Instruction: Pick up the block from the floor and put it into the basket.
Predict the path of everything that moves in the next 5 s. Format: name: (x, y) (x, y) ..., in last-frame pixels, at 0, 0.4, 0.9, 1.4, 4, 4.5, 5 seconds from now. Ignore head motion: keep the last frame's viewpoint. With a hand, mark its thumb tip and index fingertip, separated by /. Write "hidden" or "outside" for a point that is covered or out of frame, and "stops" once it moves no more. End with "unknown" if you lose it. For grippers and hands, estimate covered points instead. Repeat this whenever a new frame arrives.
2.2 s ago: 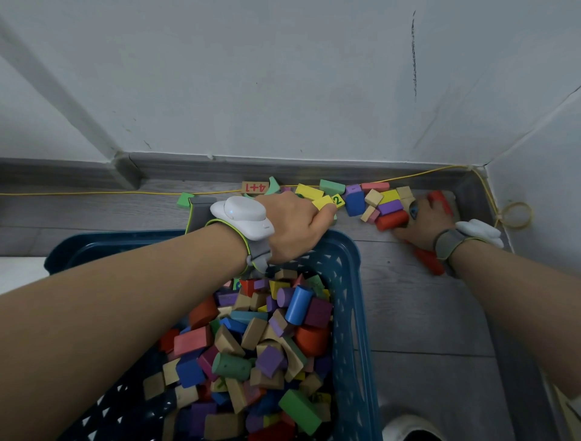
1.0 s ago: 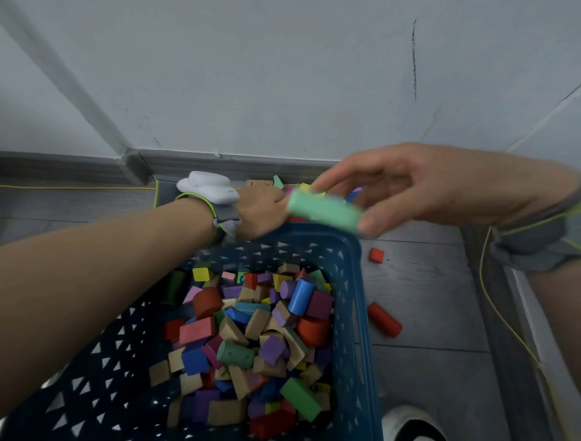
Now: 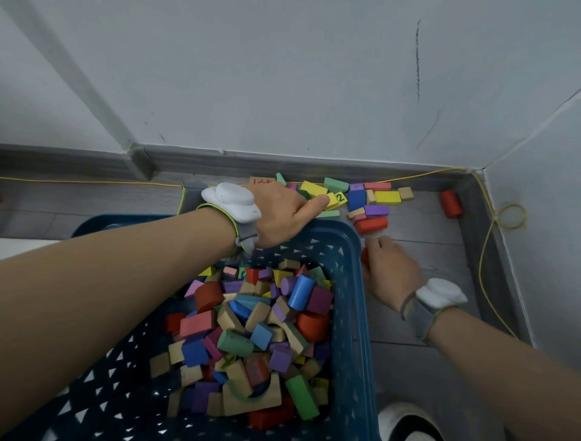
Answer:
blue plastic basket: (218, 336) (217, 340) (211, 340) (210, 338) (212, 328) (210, 327) (205, 331)
long red cylinder block: (366, 257) (376, 240) (223, 267) hidden hidden hidden hidden
left hand: (328, 199)/(294, 227) (307, 192)/(274, 218) (252, 182)/(230, 212) (255, 186)/(223, 217) (253, 180)/(228, 213) (253, 181)/(228, 211) (249, 178)/(228, 206)
right hand: (355, 268)/(363, 255) (370, 246)/(369, 236) (262, 210)/(254, 193) (354, 235)/(350, 212) unknown

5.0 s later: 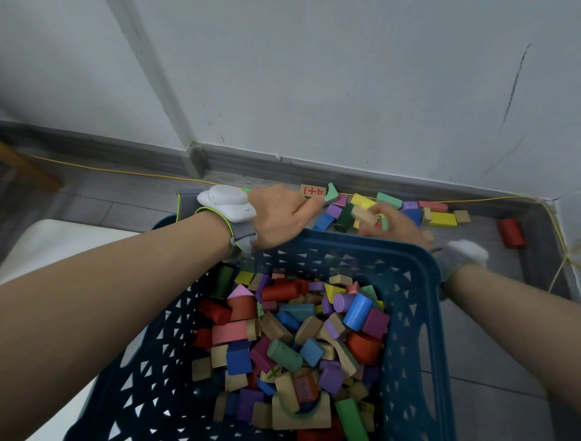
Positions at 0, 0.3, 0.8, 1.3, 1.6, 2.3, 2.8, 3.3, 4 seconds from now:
light green flat block: (383, 222) (385, 176) (224, 331) stops
dark green cylinder block: (345, 216) (345, 216) (345, 216) (343, 225) (324, 238) (258, 283) (201, 335) stops
yellow flat block: (366, 217) (366, 217) (366, 217) (355, 228) (339, 242) (280, 297) (250, 334) stops
blue flat block: (323, 222) (323, 222) (323, 222) (323, 222) (323, 222) (323, 222) (323, 222) (337, 230) (326, 168)
left hand: (325, 192)/(302, 218) (311, 194)/(286, 225) (303, 192)/(266, 222) (301, 191)/(263, 219) (301, 191)/(263, 219) (291, 209)/(272, 221) (299, 188)/(267, 219) (300, 189)/(268, 220) (298, 186)/(272, 219)
right hand: (359, 229)/(363, 218) (340, 198)/(328, 179) (342, 193)/(331, 182) (350, 234)/(334, 212) (346, 248)/(335, 228) (267, 218)/(266, 215) (335, 230)/(315, 219) (340, 234)/(329, 224) (318, 160)/(317, 165)

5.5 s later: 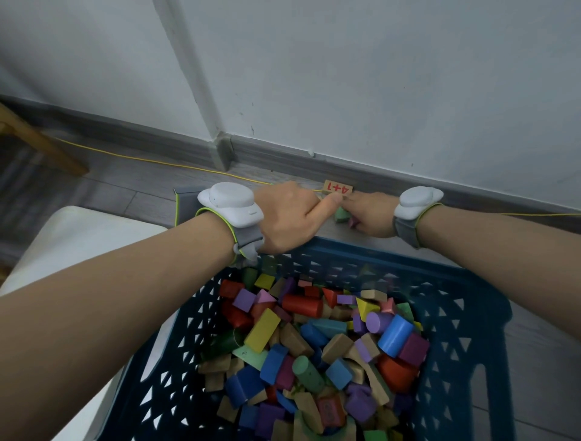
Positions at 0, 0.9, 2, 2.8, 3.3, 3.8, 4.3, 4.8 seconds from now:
green arch block: (341, 215) (306, 325) stops
yellow 8÷2 block: (435, 240) (435, 240) (387, 203) (256, 280) stops
wooden 4+1 block: (338, 188) (338, 188) (338, 188) (338, 188) (335, 187) (341, 188) (351, 189) (281, 347)
green half-round block: hidden hidden hidden (419, 214) (357, 206) (348, 215) (377, 174) (249, 412)
left hand: (341, 191)/(302, 226) (338, 190)/(300, 227) (339, 191)/(301, 228) (344, 194)/(310, 228) (345, 189)/(309, 228) (350, 188)/(350, 235) (339, 193)/(318, 226) (345, 186)/(324, 226)
right hand: (354, 222)/(348, 211) (394, 228)/(394, 205) (374, 208)/(370, 184) (424, 233)/(411, 204) (359, 209)/(335, 186) (352, 217)/(341, 208) (365, 189)/(338, 175) (334, 220)/(319, 202)

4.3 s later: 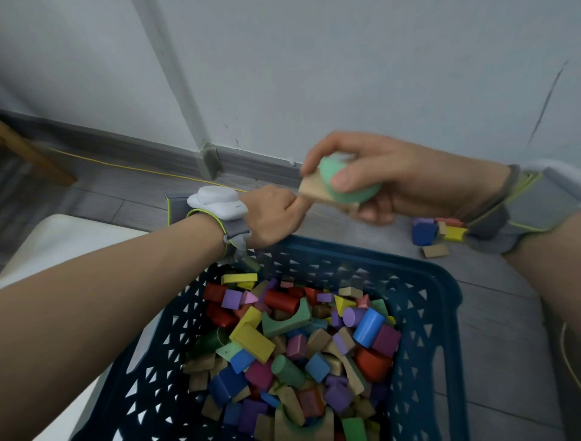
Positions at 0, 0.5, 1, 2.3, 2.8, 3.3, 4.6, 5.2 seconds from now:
blue plastic basket: (280, 347) (278, 351) (280, 346) (281, 352) (302, 356) (304, 349) (295, 353) (296, 351)
wooden 4+1 block: (322, 192) (264, 344) stops
green half-round block: (348, 180) (233, 409) stops
plain wooden blocks: hidden hidden hidden (374, 286) (302, 342) stops
dark blue block: (424, 234) (424, 234) (424, 234) (424, 234) (424, 234) (412, 241) (321, 386) (321, 386)
pink rectangular block: (449, 221) (449, 221) (449, 221) (449, 221) (449, 221) (449, 221) (437, 230) (416, 239)
left hand: (313, 196)/(295, 227) (318, 190)/(300, 226) (331, 201)/(292, 229) (363, 219)/(359, 231) (413, 230)/(371, 254) (418, 229)/(379, 250) (402, 231)/(372, 245) (399, 233)/(371, 248)
right hand: (327, 189)/(305, 178) (312, 222)/(298, 207) (322, 221)/(321, 218) (424, 274)/(406, 269) (412, 250)/(419, 214) (404, 250)/(405, 236) (427, 243)/(431, 219) (417, 242)/(416, 235)

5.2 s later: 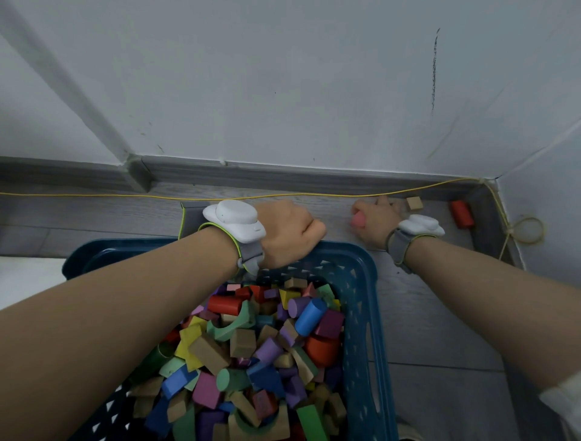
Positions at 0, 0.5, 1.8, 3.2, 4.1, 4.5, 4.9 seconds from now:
blue plastic basket: (231, 355) (228, 356) (231, 360) (221, 362) (202, 360) (197, 356) (190, 365)
pink rectangular block: (360, 219) (353, 157) (229, 416) stops
yellow rectangular block: hidden (360, 192) (323, 420) stops
thick red cylinder block: (462, 214) hidden (464, 206) (339, 164) hidden hidden hidden
small wooden square block: (415, 203) hidden hidden (337, 146) hidden hidden hidden
small light blue triangle block: hidden hidden hidden hidden (215, 213) (206, 215) (194, 215)
left hand: (321, 218)/(300, 237) (316, 220)/(301, 233) (320, 218)/(296, 237) (264, 201)/(246, 228) (153, 253)/(149, 273) (170, 257)/(166, 281) (168, 253)/(164, 277)
right hand: (359, 222)/(358, 215) (341, 193)/(327, 179) (425, 231)/(441, 209) (330, 169)/(325, 145) (225, 231)/(209, 197) (206, 213)/(202, 200) (208, 230)/(171, 210)

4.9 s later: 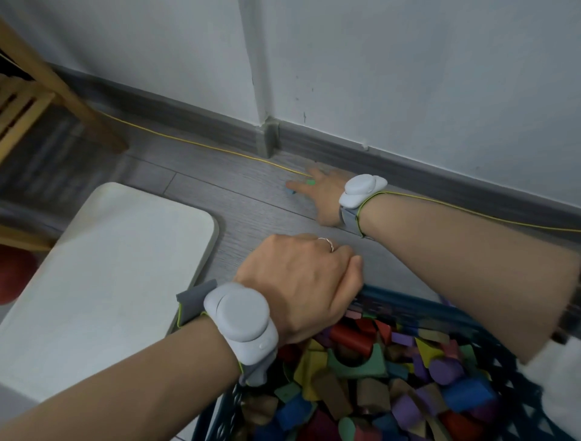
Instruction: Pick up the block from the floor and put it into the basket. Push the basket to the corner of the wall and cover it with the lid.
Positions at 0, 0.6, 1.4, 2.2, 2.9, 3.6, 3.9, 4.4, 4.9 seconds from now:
blue plastic basket: (381, 386) (378, 385) (369, 379) (384, 434) (387, 424) (384, 433) (388, 430) (372, 254) (373, 237)
green square block: (310, 182) hidden hidden (381, 332) (330, 429) stops
small light blue triangle block: (311, 194) (292, 189) hidden hidden (365, 394) stops
small purple block: hidden hidden hidden hidden hidden outside (415, 373) stops
left hand: (364, 251)/(335, 269) (365, 246)/(335, 267) (363, 248)/(336, 266) (365, 242)/(331, 258) (361, 235)/(328, 256) (377, 236)/(328, 253) (355, 280)/(321, 247) (305, 144)/(276, 118) (260, 168)/(245, 167)
right hand: (326, 215)/(291, 183) (320, 211)/(304, 196) (314, 210)/(293, 195) (411, 311)/(394, 294) (426, 289)/(431, 280) (436, 300)/(426, 269) (452, 331)/(461, 325) (472, 163)/(478, 141) (527, 234)/(516, 239)

